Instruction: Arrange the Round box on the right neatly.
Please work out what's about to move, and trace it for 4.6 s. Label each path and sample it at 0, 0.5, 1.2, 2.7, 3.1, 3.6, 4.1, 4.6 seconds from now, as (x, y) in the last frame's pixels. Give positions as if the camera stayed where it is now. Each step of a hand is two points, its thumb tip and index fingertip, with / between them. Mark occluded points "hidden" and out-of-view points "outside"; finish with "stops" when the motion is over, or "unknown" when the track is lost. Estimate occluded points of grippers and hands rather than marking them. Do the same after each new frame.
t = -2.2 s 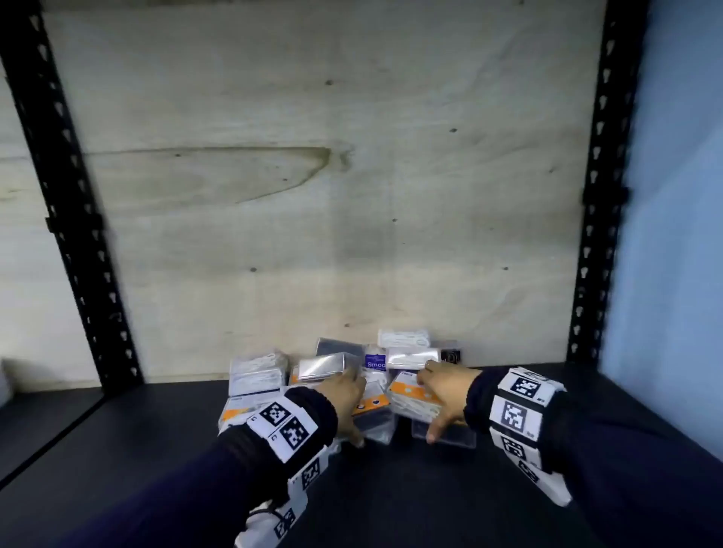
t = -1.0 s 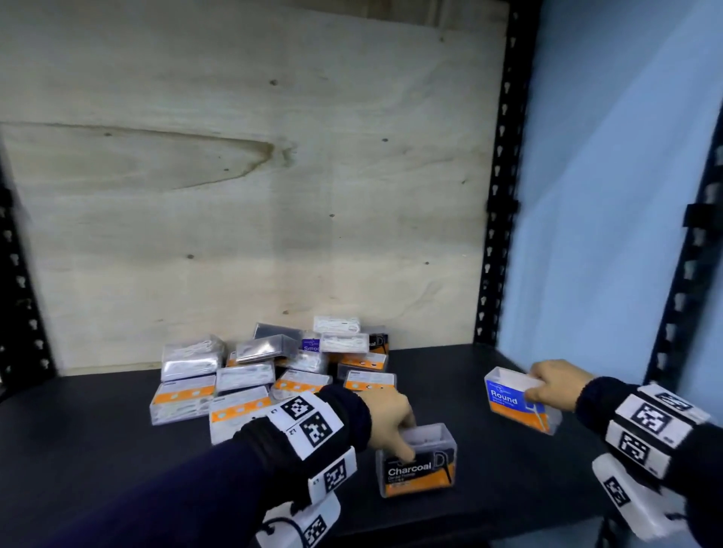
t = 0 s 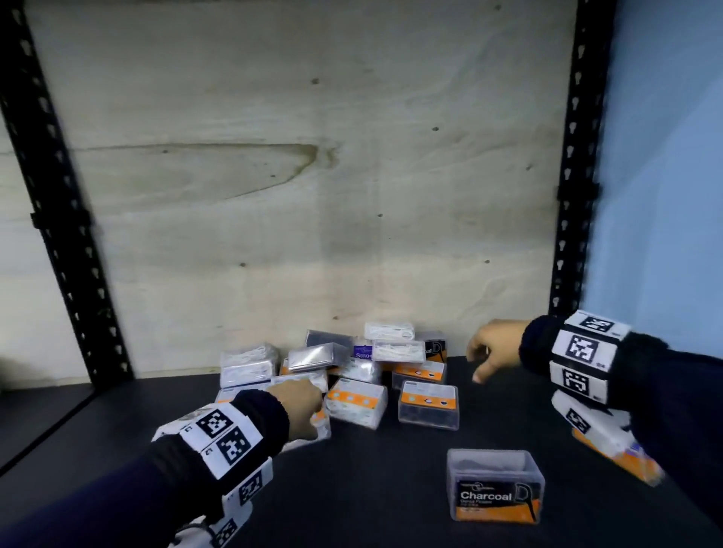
black Charcoal floss box: (428, 404) (421, 398) (439, 393) (543, 470) (550, 471) stops
purple Smooth floss box: (314, 427) (295, 416) (286, 423) (354, 444) (232, 484) (115, 492) (117, 493) (76, 491)
left hand: (314, 427)/(310, 406) (284, 433)/(280, 408) (270, 411)/(279, 408) (352, 434)/(343, 419) (236, 470)/(229, 451) (111, 486)/(114, 458) (128, 475)/(116, 446) (249, 402)/(237, 382)
right hand: (469, 377)/(467, 358) (441, 414)/(448, 391) (454, 382)/(448, 377) (522, 456)/(509, 410) (261, 532)/(281, 472) (216, 543)/(255, 478) outside/(255, 496) (296, 354)/(294, 338)

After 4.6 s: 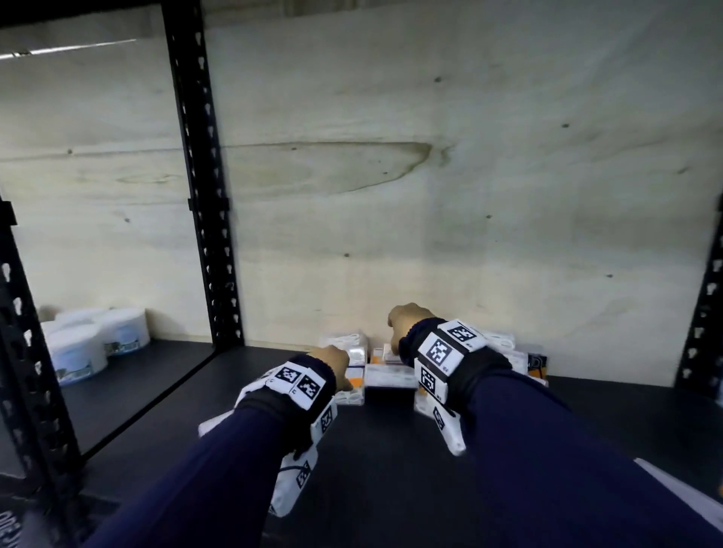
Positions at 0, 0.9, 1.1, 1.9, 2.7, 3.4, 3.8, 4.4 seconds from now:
black Charcoal floss box: (414, 345) (420, 333) (424, 334) (477, 329) outside outside outside outside
blue Round floss box: (350, 386) (346, 383) (338, 396) (346, 396) (600, 405) (638, 441) (627, 431) (676, 438)
left hand: (349, 381)/(338, 361) (344, 377)/(345, 366) (339, 380)/(341, 371) (343, 391)/(335, 376) (586, 401)/(580, 372) (622, 430)/(626, 410) (612, 422)/(619, 404) (654, 425)/(676, 409)
right hand: (399, 344)/(395, 328) (429, 341)/(433, 326) (433, 340)/(435, 324) (482, 324)/(478, 303) outside outside outside outside

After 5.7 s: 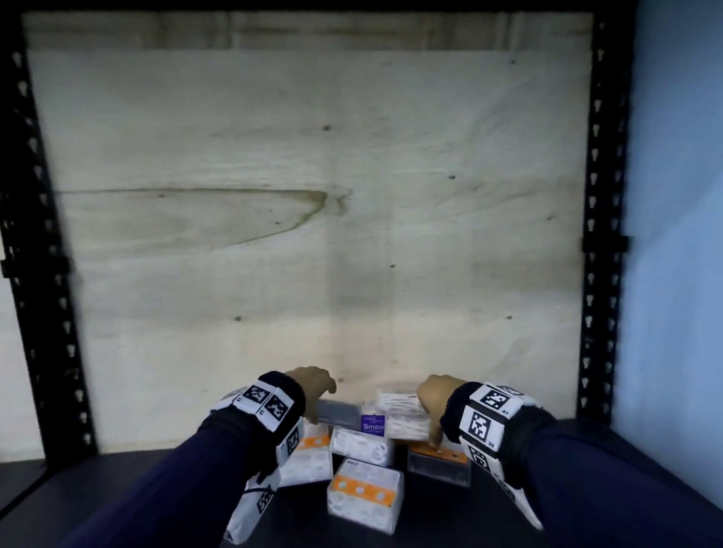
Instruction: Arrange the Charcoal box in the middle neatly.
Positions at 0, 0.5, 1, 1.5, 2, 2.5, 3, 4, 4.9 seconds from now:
black Charcoal floss box: (338, 412) (345, 413) (346, 413) (448, 500) outside stops
blue Round floss box: (407, 425) (422, 417) (490, 418) (669, 458) (702, 505) hidden hidden hidden (706, 510)
purple Smooth floss box: (365, 495) (365, 495) (365, 495) (365, 495) (365, 495) (365, 495) (372, 496) (369, 501) (398, 461)
blue Round floss box: (399, 401) (399, 401) (399, 401) (399, 401) (399, 401) (399, 401) (404, 417) (434, 438) (592, 437)
left hand: (319, 415)/(335, 382) (331, 414)/(335, 394) (343, 420)/(345, 392) (439, 493)/(447, 460) outside/(457, 517) (348, 483)/(357, 450) (350, 504)/(366, 458) (373, 496)/(355, 470) (386, 464)/(379, 428)
right hand: (435, 427)/(433, 406) (433, 418)/(431, 392) (504, 409)/(495, 388) (675, 452)/(682, 424) outside (482, 427)/(467, 394) (429, 446)/(403, 387) (435, 438)/(452, 428) (615, 434)/(583, 391)

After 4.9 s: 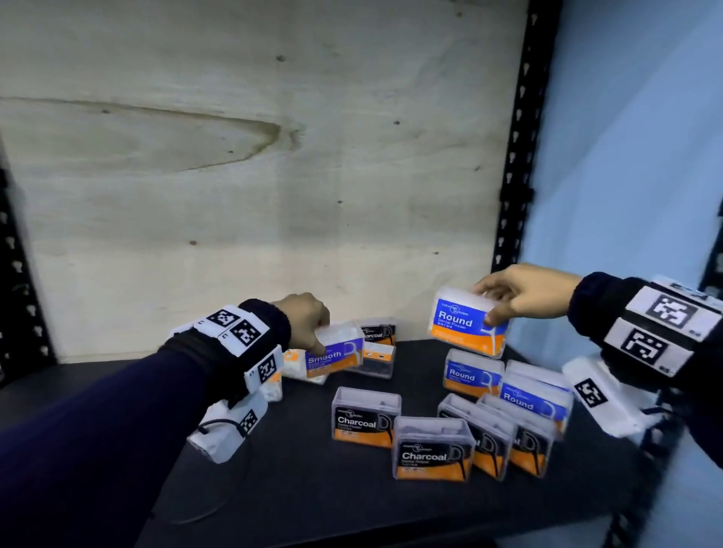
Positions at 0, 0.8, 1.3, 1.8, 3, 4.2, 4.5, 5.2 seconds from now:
purple Smooth floss box: (333, 351) (336, 349) (317, 346) (202, 376) (109, 474) stops
blue Round floss box: (468, 322) (515, 349) (506, 357) stops
left hand: (323, 351)/(320, 329) (334, 349)/(331, 327) (315, 345)/(310, 326) (184, 377)/(182, 354) (81, 474)/(89, 441) (189, 330)/(202, 313) (192, 345)/(204, 324) (195, 350)/(194, 340)
right hand: (483, 321)/(472, 297) (526, 344)/(515, 325) (481, 345)/(469, 328) (224, 455)/(223, 420) (96, 544)/(156, 481) (378, 318)/(375, 301) (381, 328)/(376, 312) (373, 332)/(373, 313)

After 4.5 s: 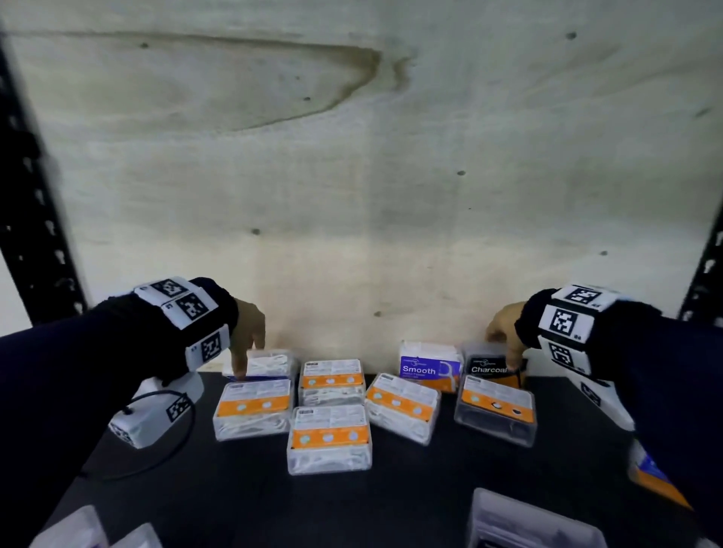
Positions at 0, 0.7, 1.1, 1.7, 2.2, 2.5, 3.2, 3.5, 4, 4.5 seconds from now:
black Charcoal floss box: outside outside outside outside outside outside outside (635, 535) (532, 510) outside
black Charcoal floss box: (535, 523) (535, 523) (535, 523) (535, 523) (535, 523) (535, 523) (535, 523) (535, 523) (434, 494) (433, 484)
blue Round floss box: (262, 365) (262, 365) (256, 335) (254, 420) (269, 460) (344, 453) (495, 436) (482, 429) (484, 424) (583, 436)
black Charcoal floss box: (493, 365) (496, 368) (503, 340) (580, 459) (560, 488) stops
left hand: (250, 370)/(266, 336) (255, 373)/(254, 357) (251, 332)/(260, 309) (246, 401)/(251, 378) (270, 442)/(276, 412) (345, 434)/(346, 405) (507, 423)/(488, 392) (496, 417)/(479, 389) (496, 416)/(482, 387) (608, 424)/(573, 391)
right hand: (507, 362)/(491, 334) (491, 364)/(485, 333) (504, 339)/(489, 313) (568, 444)/(540, 396) (602, 483)/(553, 436) outside/(711, 415) outside outside/(622, 514) outside/(519, 494) outside/(716, 547)

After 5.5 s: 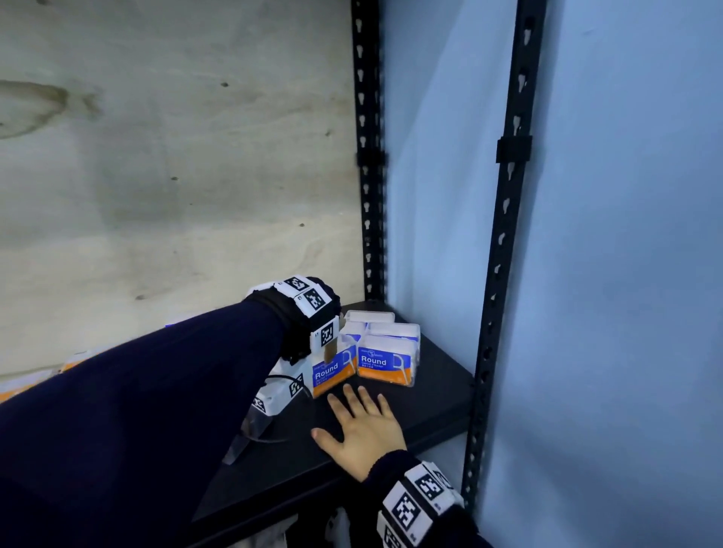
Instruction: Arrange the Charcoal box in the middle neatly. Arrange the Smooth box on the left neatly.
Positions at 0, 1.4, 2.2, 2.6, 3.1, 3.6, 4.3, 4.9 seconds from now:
blue Round floss box: (332, 368) (315, 375) stops
purple Smooth floss box: hidden (82, 397) (88, 397) (85, 369) (89, 369) (36, 372) outside outside
black Charcoal floss box: hidden (259, 345) (264, 330) (266, 330) (263, 315) (158, 396) (115, 463) (112, 472)
left hand: (337, 351)/(321, 336) (67, 387)/(86, 365) (83, 399)/(79, 380) (76, 352)/(66, 361) (77, 370)/(84, 349) (14, 369)/(16, 349) outside outside
right hand: (302, 425)/(327, 391) (241, 341)/(243, 327) (244, 318)/(260, 314) (243, 323)/(254, 305) (244, 306)/(249, 289) (100, 407)/(114, 364) (93, 466)/(114, 416) (110, 336)/(134, 319)

